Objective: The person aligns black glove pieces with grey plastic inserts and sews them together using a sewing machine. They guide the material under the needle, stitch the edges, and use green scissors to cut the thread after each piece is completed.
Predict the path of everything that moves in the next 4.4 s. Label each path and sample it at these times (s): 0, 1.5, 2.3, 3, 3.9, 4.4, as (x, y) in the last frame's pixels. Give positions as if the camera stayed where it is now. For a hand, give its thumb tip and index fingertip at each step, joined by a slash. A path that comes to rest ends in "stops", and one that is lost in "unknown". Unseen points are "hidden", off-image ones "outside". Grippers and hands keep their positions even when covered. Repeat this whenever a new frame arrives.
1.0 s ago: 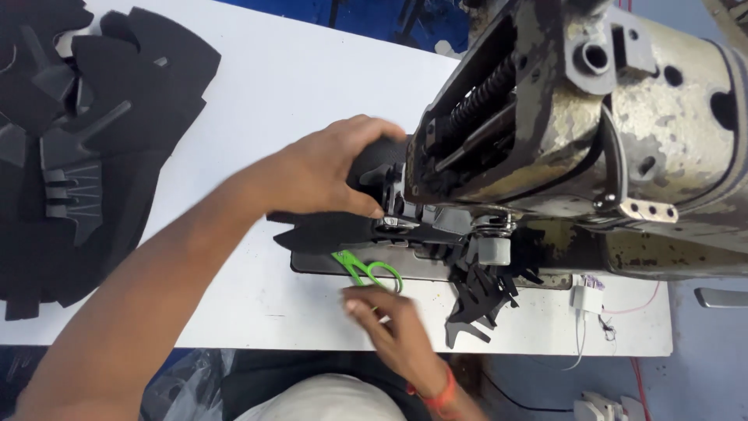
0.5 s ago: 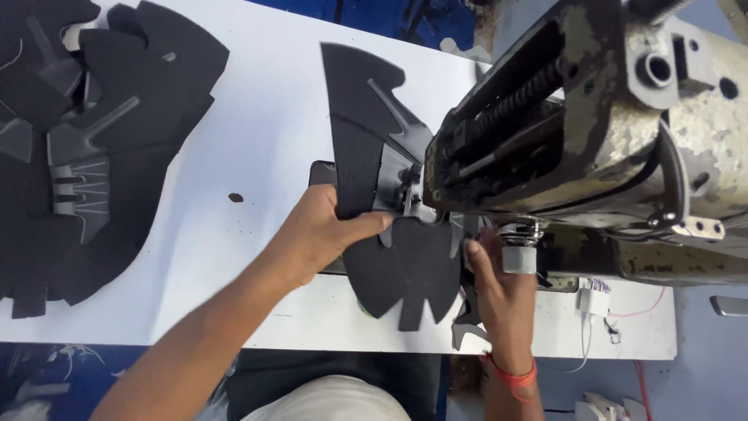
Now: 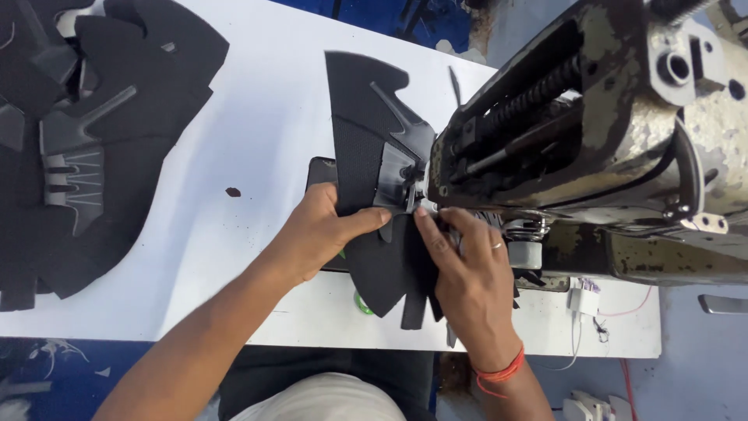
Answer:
black fabric piece with grey inserts: (400, 210) (381, 198) (360, 209) (404, 187) (407, 188) (409, 180)
left hand: (387, 215)/(382, 219) (400, 247)/(397, 222) (409, 247)/(404, 244) (399, 221)/(386, 190) (408, 229)/(415, 167) (398, 213)/(414, 152)
right hand: (448, 243)/(419, 208) (491, 236)/(495, 237) (476, 217)/(478, 213) (455, 272)/(468, 248) (448, 273)/(462, 241) (444, 264)/(463, 230)

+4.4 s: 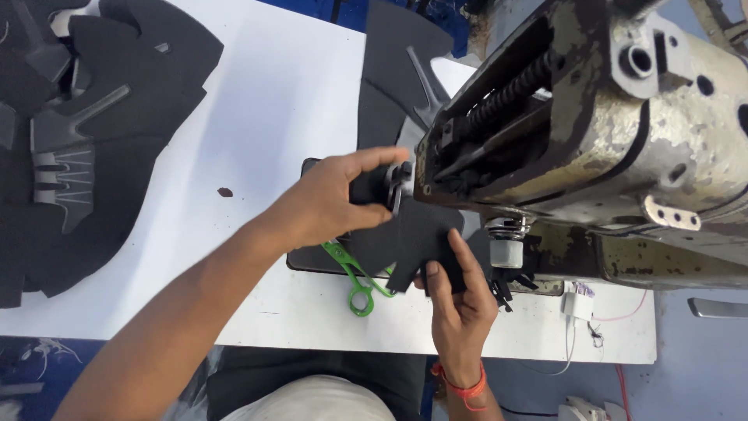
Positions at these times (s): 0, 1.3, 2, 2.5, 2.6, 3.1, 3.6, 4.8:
black fabric piece with grey inserts: (400, 181) (295, 221) (325, 304) (304, 302) (306, 299) (311, 300) (314, 301) (310, 285)
left hand: (386, 214)/(404, 153) (328, 231)/(293, 233) (251, 255)/(241, 239) (271, 269)/(239, 269) (272, 266)/(237, 269) (274, 266)/(227, 287) (275, 265)/(242, 277) (214, 320)/(211, 295)
right hand: (435, 267)/(454, 232) (419, 127)/(399, 117) (370, 304)/(377, 263) (357, 332)/(377, 285) (358, 339)/(378, 288) (363, 347)/(383, 289) (363, 365)/(382, 311) (416, 320)/(398, 319)

